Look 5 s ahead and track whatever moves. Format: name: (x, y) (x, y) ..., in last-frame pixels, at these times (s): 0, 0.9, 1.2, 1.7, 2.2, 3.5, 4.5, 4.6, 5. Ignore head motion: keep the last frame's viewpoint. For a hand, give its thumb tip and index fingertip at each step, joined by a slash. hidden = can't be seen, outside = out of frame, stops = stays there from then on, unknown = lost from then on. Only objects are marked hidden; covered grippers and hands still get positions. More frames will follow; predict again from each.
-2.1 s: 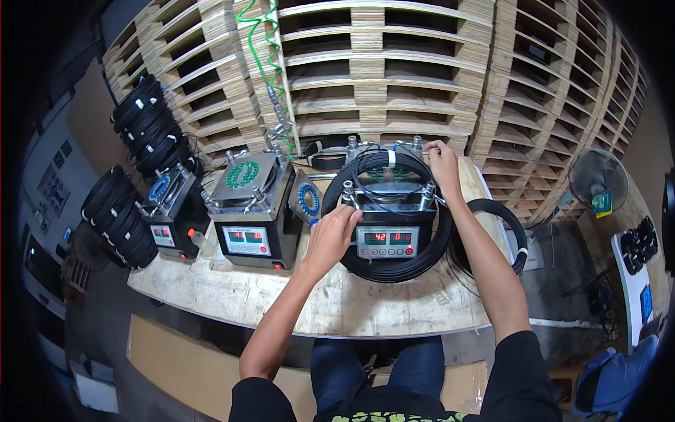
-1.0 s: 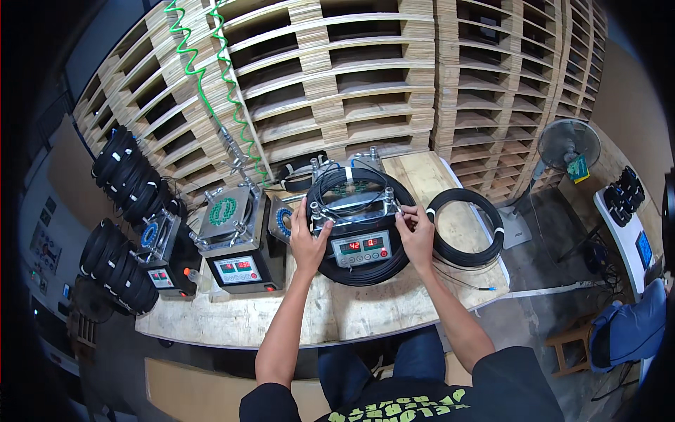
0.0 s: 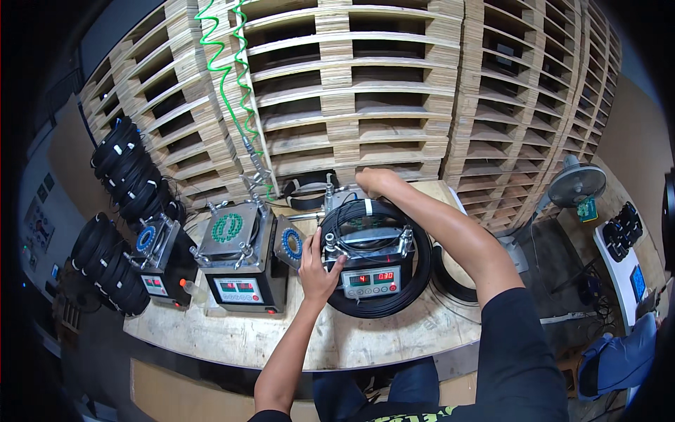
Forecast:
black cable coil with blue connectors: (374, 257) (367, 258) (368, 258) (369, 258) (373, 263) (371, 259) (378, 318) (376, 333) (374, 356)
left hand: (345, 255)/(318, 229) (349, 197)/(350, 192) (350, 199)/(350, 195) (348, 189)/(343, 188) (322, 265)/(330, 261) (319, 274)/(309, 262) (321, 335)/(304, 313) (323, 345)/(307, 326) (326, 363)/(314, 346)
right hand: (370, 193)/(367, 192) (385, 187)/(390, 186) (385, 188)/(390, 187) (386, 183)/(391, 182) (408, 250)/(411, 250) (426, 261)/(432, 243) (434, 321)/(444, 292) (429, 334)/(436, 307) (419, 353)/(423, 330)

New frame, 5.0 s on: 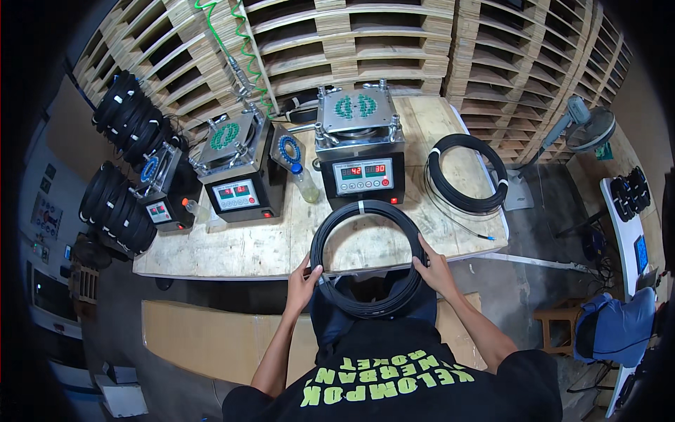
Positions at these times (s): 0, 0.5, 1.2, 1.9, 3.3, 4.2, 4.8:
square metal fixture plate with green sockets: (355, 107) (355, 107) (353, 108) (328, 87) (320, 82) (326, 77) (328, 82)
metal spray gun on green hose: (244, 84) (244, 84) (244, 84) (244, 84) (247, 71) (377, 74) (364, 94)
left hand: (321, 267)/(310, 251) (324, 265)/(314, 256) (324, 113)/(321, 111) (315, 115)/(314, 114) (250, 51)/(248, 44) (315, 58)/(318, 50) (317, 112)/(300, 90)
right hand: (415, 261)/(420, 237) (415, 257)/(422, 233) (383, 103)/(389, 115) (338, 62)/(340, 71) (368, 101)/(368, 93) (363, 87)/(351, 75) (362, 104)/(358, 91)

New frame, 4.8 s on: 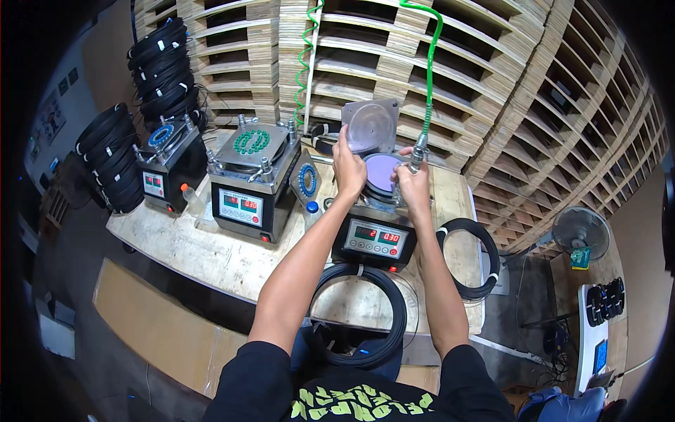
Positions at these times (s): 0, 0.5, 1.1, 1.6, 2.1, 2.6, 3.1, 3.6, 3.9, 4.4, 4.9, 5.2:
metal spray gun on green hose: (412, 166) (406, 162) (383, 131) (410, 128) (453, 160) (471, 178) (449, 179) (413, 172) (426, 166) (428, 159) (455, 161) (460, 163)
purple polishing film disc: (384, 172) (384, 172) (384, 172) (384, 172) (394, 173) (397, 172) (365, 131) (358, 132) (358, 132) (360, 132) (386, 173) (389, 172)
left hand: (351, 155)/(344, 126) (350, 159)/(335, 124) (353, 162)/(334, 127) (354, 162)/(343, 123) (379, 184)/(391, 172) (379, 196)/(410, 181) (375, 167)/(399, 149) (364, 170)/(376, 134) (366, 167)/(378, 134) (365, 166)/(383, 139) (374, 191)/(387, 185) (386, 188)/(394, 183)
right hand: (400, 168)/(401, 154) (397, 161)/(400, 148) (390, 126)/(395, 116) (416, 121)/(423, 117) (435, 160)/(438, 151) (439, 175)/(443, 168) (417, 174)/(420, 168) (393, 167)/(396, 163) (411, 164)/(418, 158) (410, 155)/(416, 149) (432, 155)/(439, 147) (433, 155)/(440, 148)

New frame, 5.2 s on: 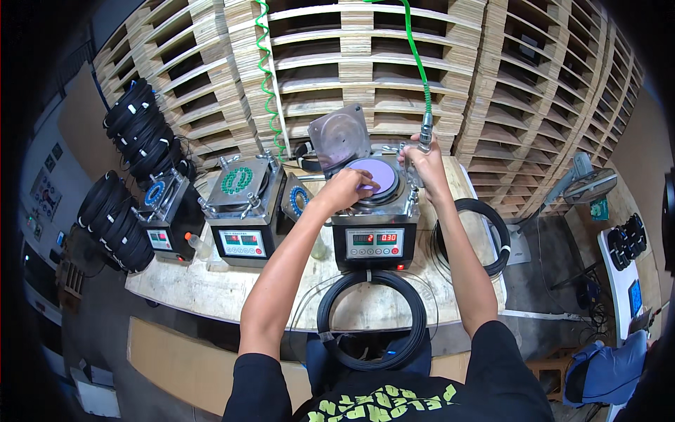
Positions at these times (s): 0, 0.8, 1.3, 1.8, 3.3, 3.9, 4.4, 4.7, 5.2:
metal spray gun on green hose: (420, 153) (270, 127) (233, 124) (270, 126) stops
clear plastic bottle with blue cap: (319, 248) (319, 248) (319, 248) (319, 248) (402, 169) (361, 169) (387, 167) (360, 159) (361, 170)
left hand: (371, 192)/(379, 185) (270, 93)/(283, 95) (230, 100)/(228, 102) (287, 176)/(295, 156) (329, 159)/(322, 151) (331, 178)/(318, 150) stops
right hand: (407, 148)/(413, 139) (391, 164)/(386, 164) (404, 170)/(394, 162) (407, 167)/(399, 159) (404, 186)/(403, 152) (360, 158)/(361, 159) (387, 160)/(385, 157) (365, 151)/(359, 149) (367, 163)/(356, 159)

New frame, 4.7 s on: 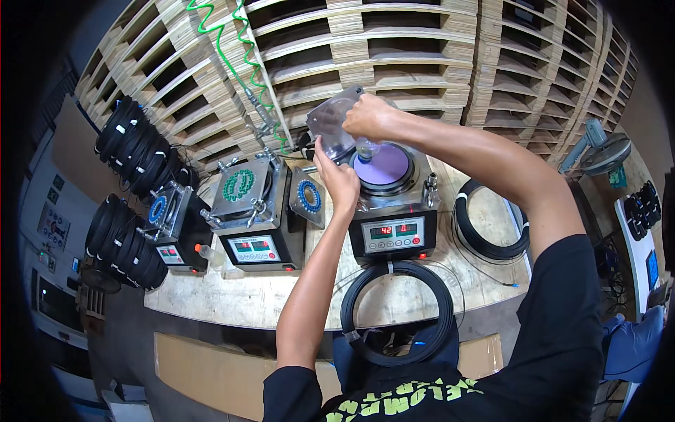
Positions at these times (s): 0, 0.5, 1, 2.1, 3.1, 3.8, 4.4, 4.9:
square metal fixture plate with green sockets: (336, 122) (336, 123) (340, 121) (342, 124) (370, 121) (382, 143) (384, 160) (384, 160)
clear plastic bottle with blue cap: (368, 145) (370, 158) (400, 144) (320, 247) stops
left hand: (340, 168)/(319, 137) (337, 168)/(315, 138) (336, 162)/(316, 136) (334, 245)/(309, 232) (338, 154)/(341, 144) (349, 158)/(344, 143) (355, 175)/(341, 158) (326, 193)/(319, 181)
right hand: (372, 135)/(365, 134) (376, 149)/(363, 146) (413, 161)/(397, 129) (430, 160)/(411, 138) (393, 126)/(388, 125) (408, 139)/(405, 129) (407, 156)/(412, 147) (430, 174)/(428, 166)

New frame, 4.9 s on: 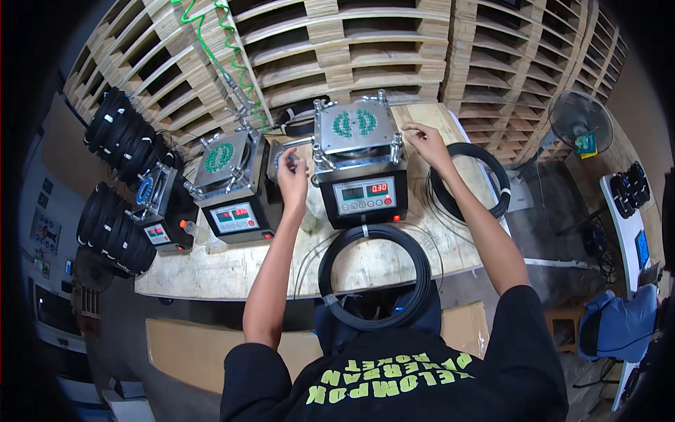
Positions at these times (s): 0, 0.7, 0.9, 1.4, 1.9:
black cable coil with blue connectors: (374, 276) (374, 279) (375, 276) (307, 272) (204, 198)
left hand: (302, 160)/(296, 150) (339, 261)/(328, 245) (338, 257)/(326, 244) (269, 264)/(257, 248) (183, 190)/(176, 175)
right hand: (403, 139)/(401, 132) (395, 246)/(405, 229) (405, 247)/(414, 227) (348, 251)/(352, 222) (235, 165)/(244, 147)

